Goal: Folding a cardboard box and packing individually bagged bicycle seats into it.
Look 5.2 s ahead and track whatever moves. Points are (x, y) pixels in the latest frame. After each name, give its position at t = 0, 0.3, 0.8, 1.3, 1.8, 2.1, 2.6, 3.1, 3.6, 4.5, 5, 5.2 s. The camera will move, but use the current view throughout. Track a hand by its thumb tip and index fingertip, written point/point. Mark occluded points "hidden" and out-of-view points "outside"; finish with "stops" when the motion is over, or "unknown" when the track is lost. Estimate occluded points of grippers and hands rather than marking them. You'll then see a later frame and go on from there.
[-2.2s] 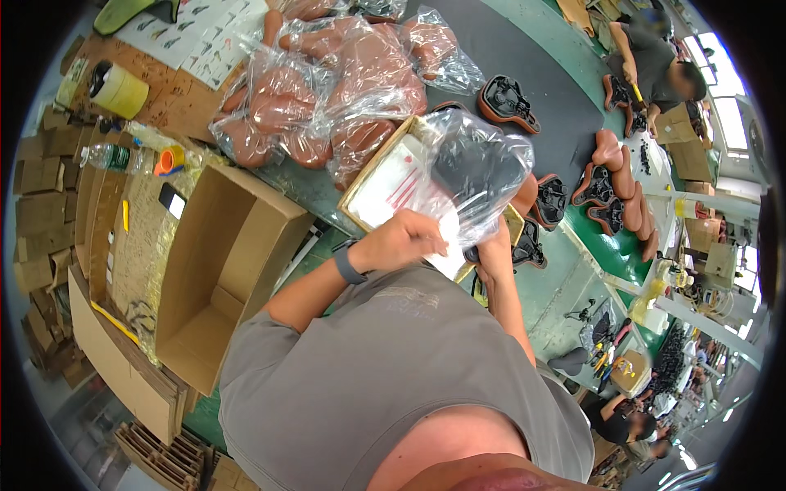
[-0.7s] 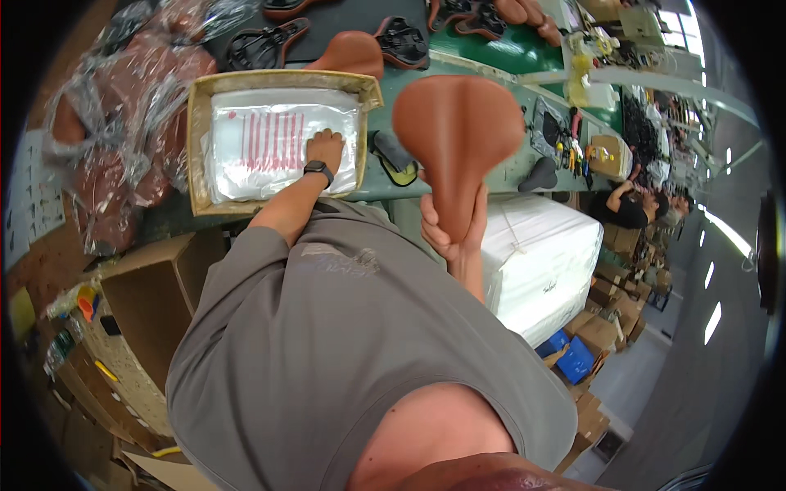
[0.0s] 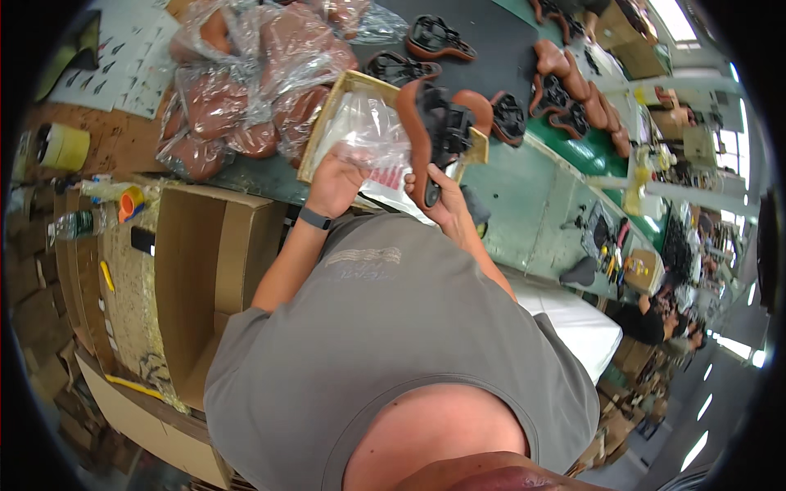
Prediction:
brown bicycle seat: (432, 135) (449, 126) (451, 102) outside outside stops
clear plastic bag: (371, 141) (361, 136) (458, 100) outside outside stops
brown bicycle seat: (473, 110) (473, 110) (473, 110) (473, 110) (470, 111) (500, 138) (476, 227) (494, 226) (437, 175) (484, 119) (450, 95) (389, 32)
clear plastic bag: hidden hidden hidden (415, 130) (394, 160) (381, 161) (377, 153) (386, 161) (407, 224) (386, 147) (450, 95) (387, 35)
left hand: (349, 159)/(348, 151) (332, 125)/(335, 130) (421, 135)/(416, 129) (301, 8)/(292, 7) (406, 196)/(417, 177) (401, 185)/(395, 178) (421, 190)/(415, 189) (417, 189)/(410, 188) (412, 210)/(417, 209) (342, 119)/(348, 116) (463, 128)/(457, 130) (416, 67)/(406, 59)
right hand: (432, 166)/(417, 160) (430, 189)/(430, 156) (430, 152)/(443, 126) (482, 133)/(481, 118) (430, 117)/(425, 99) (508, 157)/(522, 152) (468, 255)/(481, 255) (498, 258)/(481, 240) (438, 213)/(434, 205) (486, 146)/(471, 140) (456, 126)/(475, 103) (440, 95)/(440, 62)

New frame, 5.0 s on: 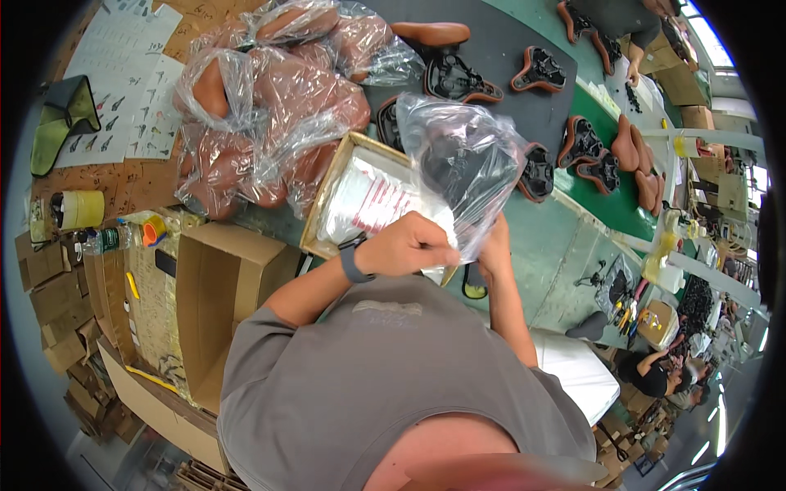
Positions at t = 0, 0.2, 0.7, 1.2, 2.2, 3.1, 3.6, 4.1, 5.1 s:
brown bicycle seat: (464, 162) (401, 84) (239, 64) stops
clear plastic bag: (461, 169) (399, 89) (235, 75) stops
brown bicycle seat: (536, 172) (536, 172) (533, 174) (506, 249) (456, 248) (385, 222) (358, 171) (223, 46) (187, 44)
clear plastic bag: hidden hidden (400, 216) (400, 216) (389, 226) (344, 220) (355, 179) (223, 52) (183, 44)
brown bicycle seat: (393, 123) (393, 123) (393, 123) (393, 123) (393, 123) (393, 123) (393, 123) (393, 123) (534, 280)
left hand: (451, 246)/(448, 242) (412, 160)/(407, 139) (243, 126)/(238, 128) (455, 246)/(450, 231) (390, 231)/(396, 232) (322, 196)/(333, 200) (359, 243)/(336, 192) (222, 103)/(203, 100) (438, 237)/(433, 235)
right hand: (457, 218)/(484, 187) (438, 190)/(445, 147) (501, 173)/(499, 164) (486, 276)/(510, 268) (444, 283)/(444, 267) (405, 269)/(421, 228) (362, 260)/(377, 212) (473, 166)/(484, 144) (547, 304)/(514, 289)

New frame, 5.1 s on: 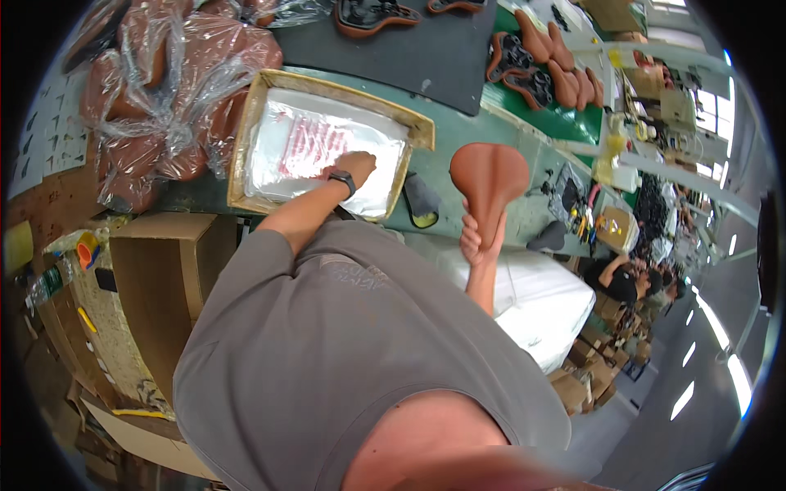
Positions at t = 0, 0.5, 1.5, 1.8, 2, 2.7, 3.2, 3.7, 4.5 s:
brown bicycle seat: (489, 184) (491, 244) (337, 165) (380, 156) (398, 163) (429, 110) (413, 73) (306, 6) (312, 22)
clear plastic bag: (325, 150) (319, 158) (285, 193) (318, 195) (311, 168) (336, 127) (411, 58) (292, 15) (308, 23)
brown bicycle seat: (372, 15) (372, 15) (372, 15) (372, 15) (372, 15) (372, 15) (372, 15) (372, 15) (506, 168)
clear plastic bag: hidden hidden hidden hidden hidden hidden hidden (339, 128) (324, 152)
left hand: (374, 166)/(369, 166) (377, 164)/(373, 165) (332, 199)/(339, 193) (300, 184)/(311, 181) (309, 181)/(315, 184) (269, 110)/(279, 107) (441, 90)/(448, 89) (228, 85)/(230, 92) (384, 166)/(378, 163)
right hand: (506, 211)/(468, 201) (486, 296)/(458, 255) (349, 211)/(343, 191) (374, 199)/(372, 184) (398, 216)/(374, 183) (415, 156)/(411, 140) (417, 126)/(443, 90) (408, 15)/outside (515, 206)/(474, 190)

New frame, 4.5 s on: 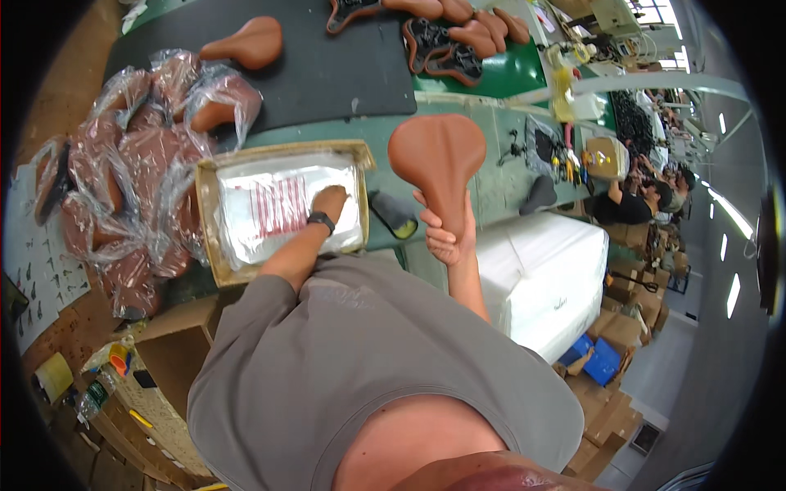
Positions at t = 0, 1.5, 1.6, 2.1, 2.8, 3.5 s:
brown bicycle seat: (438, 162) (321, 164) (254, 136) (189, 95) (190, 102) (190, 102)
clear plastic bag: (289, 206) (327, 184) (259, 150) (192, 110) stops
brown bicycle seat: (248, 43) (248, 43) (248, 43) (268, 43) (413, 137) (428, 218)
left hand: (348, 196)/(342, 196) (303, 258)/(309, 253) (275, 195)/(262, 179) (196, 163)/(178, 157) (356, 213)/(346, 208) (316, 202)/(318, 202)
right hand: (469, 191)/(421, 194) (338, 231)/(340, 208) (309, 230)/(296, 183) (220, 52)/(210, 29) (440, 145)/(450, 144) (459, 238)/(425, 252)

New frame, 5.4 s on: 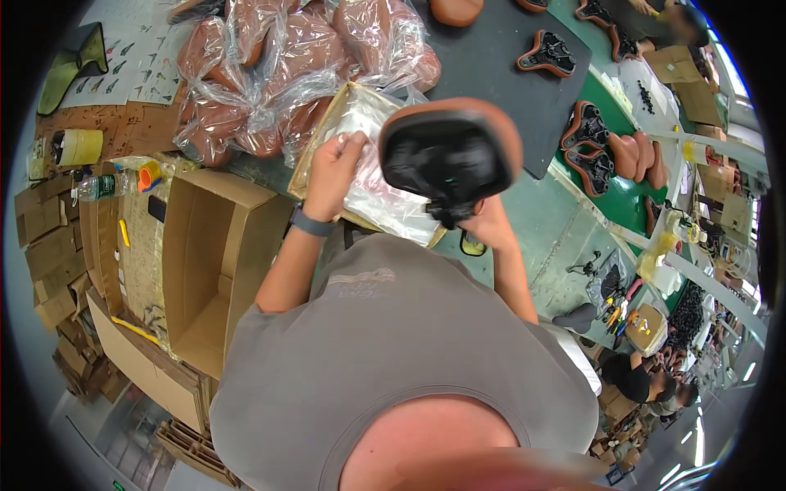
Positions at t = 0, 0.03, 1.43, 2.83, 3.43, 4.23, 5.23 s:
brown bicycle seat: (450, 156) (440, 158) (290, 71) (314, 66) stops
clear plastic bag: (381, 160) (376, 158) (289, 81) (309, 83) stops
brown bicycle seat: (457, 10) (457, 10) (451, 5) (515, 260) (494, 236) (452, 216) (441, 215)
clear plastic bag: hidden hidden (386, 150) (394, 173) (394, 176) (410, 242) (457, 172)
left hand: (363, 145)/(368, 142) (372, 139)/(377, 138) (313, 133)/(309, 135) (416, 202)/(416, 191) (426, 202)/(421, 208) (425, 248)/(425, 252) (447, 233)/(447, 236)
right hand: (452, 211)/(457, 174) (450, 209)/(461, 165) (466, 7)/(469, 18) (513, 287)/(495, 270) (474, 284)/(483, 264) (450, 267)/(453, 245) (456, 270)/(490, 233)

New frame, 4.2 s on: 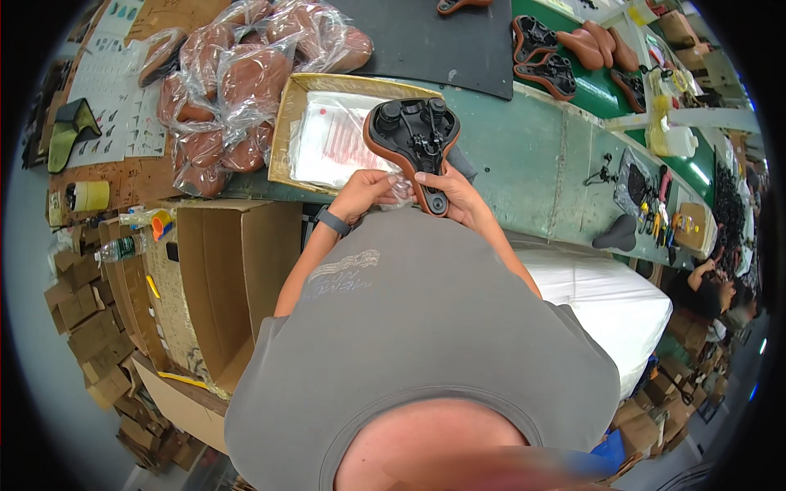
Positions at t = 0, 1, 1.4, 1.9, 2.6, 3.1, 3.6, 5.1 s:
brown bicycle seat: (413, 141) (409, 151) (395, 47) (263, 36) (269, 38) (269, 38) hidden hidden
clear plastic bag: (387, 184) (397, 99) (388, 61) (264, 45) (267, 51) (267, 51) hidden hidden
brown bicycle seat: outside outside outside outside outside outside (488, 147) (383, 143)
clear plastic bag: hidden hidden hidden (352, 133) (352, 133) (352, 133) (352, 133) (362, 181)
left hand: (395, 175)/(399, 182) (383, 129)/(388, 135) (369, 86)/(371, 83) (245, 70)/(227, 75) (331, 76)/(318, 65) (329, 74)/(322, 63) (412, 142)/(403, 136) (378, 182)/(383, 179)
right hand: (417, 176)/(418, 160) (435, 187)/(450, 135) (383, 126)/(390, 82) (442, 19)/(468, 23) outside outside (483, 124)/(486, 130) (386, 184)/(386, 171)

